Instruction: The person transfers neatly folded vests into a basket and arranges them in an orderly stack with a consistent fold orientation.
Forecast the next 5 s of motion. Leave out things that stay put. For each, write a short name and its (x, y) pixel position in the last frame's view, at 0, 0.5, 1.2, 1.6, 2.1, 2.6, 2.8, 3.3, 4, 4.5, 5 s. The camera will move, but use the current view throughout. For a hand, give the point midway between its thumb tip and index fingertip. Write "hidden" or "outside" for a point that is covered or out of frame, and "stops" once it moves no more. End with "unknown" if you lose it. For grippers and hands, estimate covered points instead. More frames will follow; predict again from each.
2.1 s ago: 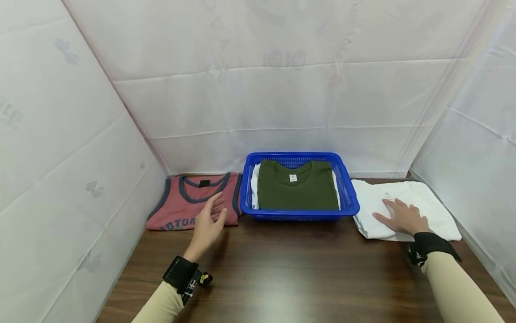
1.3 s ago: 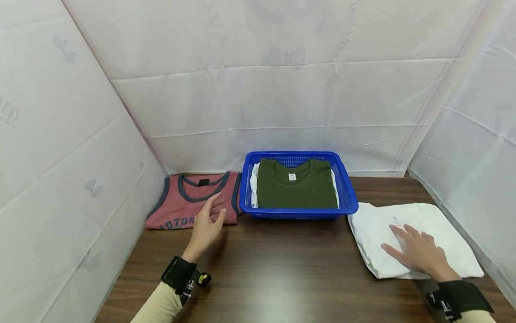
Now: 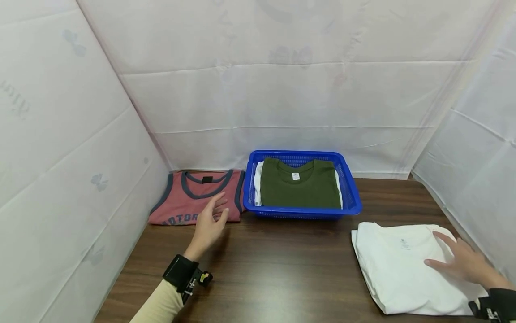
folded white shirt: (419, 268) (413, 268) (378, 270) (350, 269) (326, 269) (313, 271) (312, 271) (313, 272) (313, 273) stops
left hand: (220, 201) (220, 202) (219, 205) (219, 206) (219, 209) (235, 219) (246, 223) (260, 229) (266, 240) (269, 247) (268, 245)
right hand: (427, 246) (421, 248) (391, 251) (370, 252) (349, 252) (337, 255) (336, 255) (337, 255) (340, 249) (338, 241) (339, 244)

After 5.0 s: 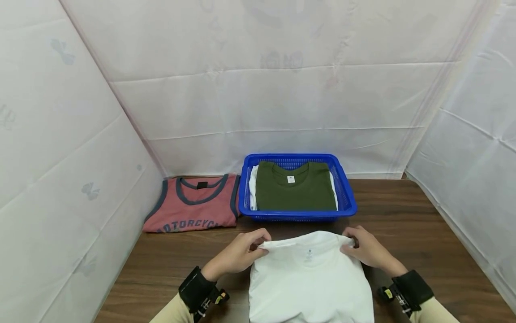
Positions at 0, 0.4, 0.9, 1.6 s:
folded white shirt: (310, 280) (307, 276) (303, 264) (302, 250)
left hand: (264, 249) (257, 242) (242, 226) (245, 222)
right hand: (336, 246) (345, 246) (351, 232) (350, 229)

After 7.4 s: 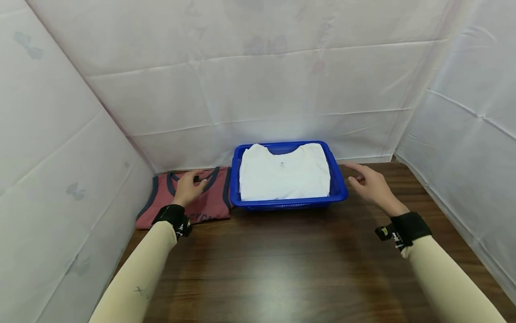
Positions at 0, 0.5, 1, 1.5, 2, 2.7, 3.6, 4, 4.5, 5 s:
folded red vest with gray trim: (186, 197) (186, 197) (186, 198) (187, 202) (190, 213) (189, 231) (188, 247) (189, 253) stops

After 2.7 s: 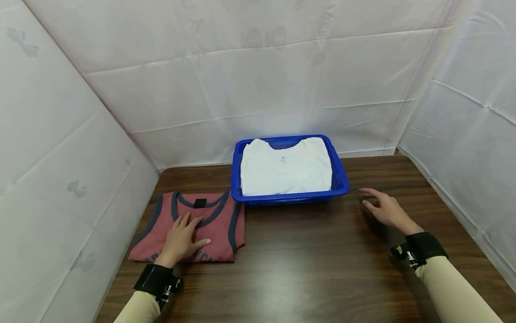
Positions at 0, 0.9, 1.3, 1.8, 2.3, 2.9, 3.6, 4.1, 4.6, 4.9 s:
folded red vest with gray trim: (191, 227) (190, 243) (191, 248) (191, 249) (191, 249) (198, 251) (223, 256) (242, 259) (263, 261) (274, 260)
left hand: (199, 229) (200, 246) (199, 250) (176, 224) (169, 225) (173, 228) (191, 233) (207, 234) (222, 235) (232, 233)

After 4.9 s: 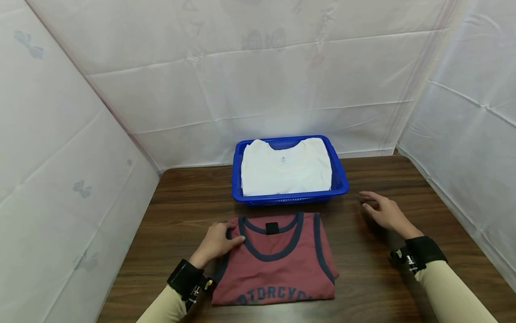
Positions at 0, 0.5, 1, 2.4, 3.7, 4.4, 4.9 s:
folded red vest with gray trim: (275, 259) (289, 258) (297, 257) (295, 257) (295, 250) stops
left hand: (233, 233) (246, 232) (252, 229) (247, 227) (246, 222) (254, 242) (250, 247)
right hand: (356, 199) (357, 199) (351, 204) (321, 221) (320, 216) (320, 224) (325, 224)

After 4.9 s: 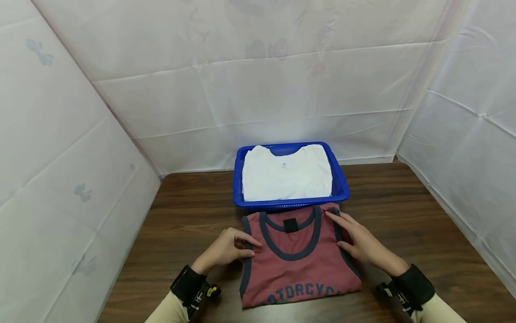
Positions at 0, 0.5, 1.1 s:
folded red vest with gray trim: (297, 256) (298, 254) (295, 235)
left hand: (251, 251) (248, 251) (241, 238)
right hand: (325, 229) (333, 238) (339, 226)

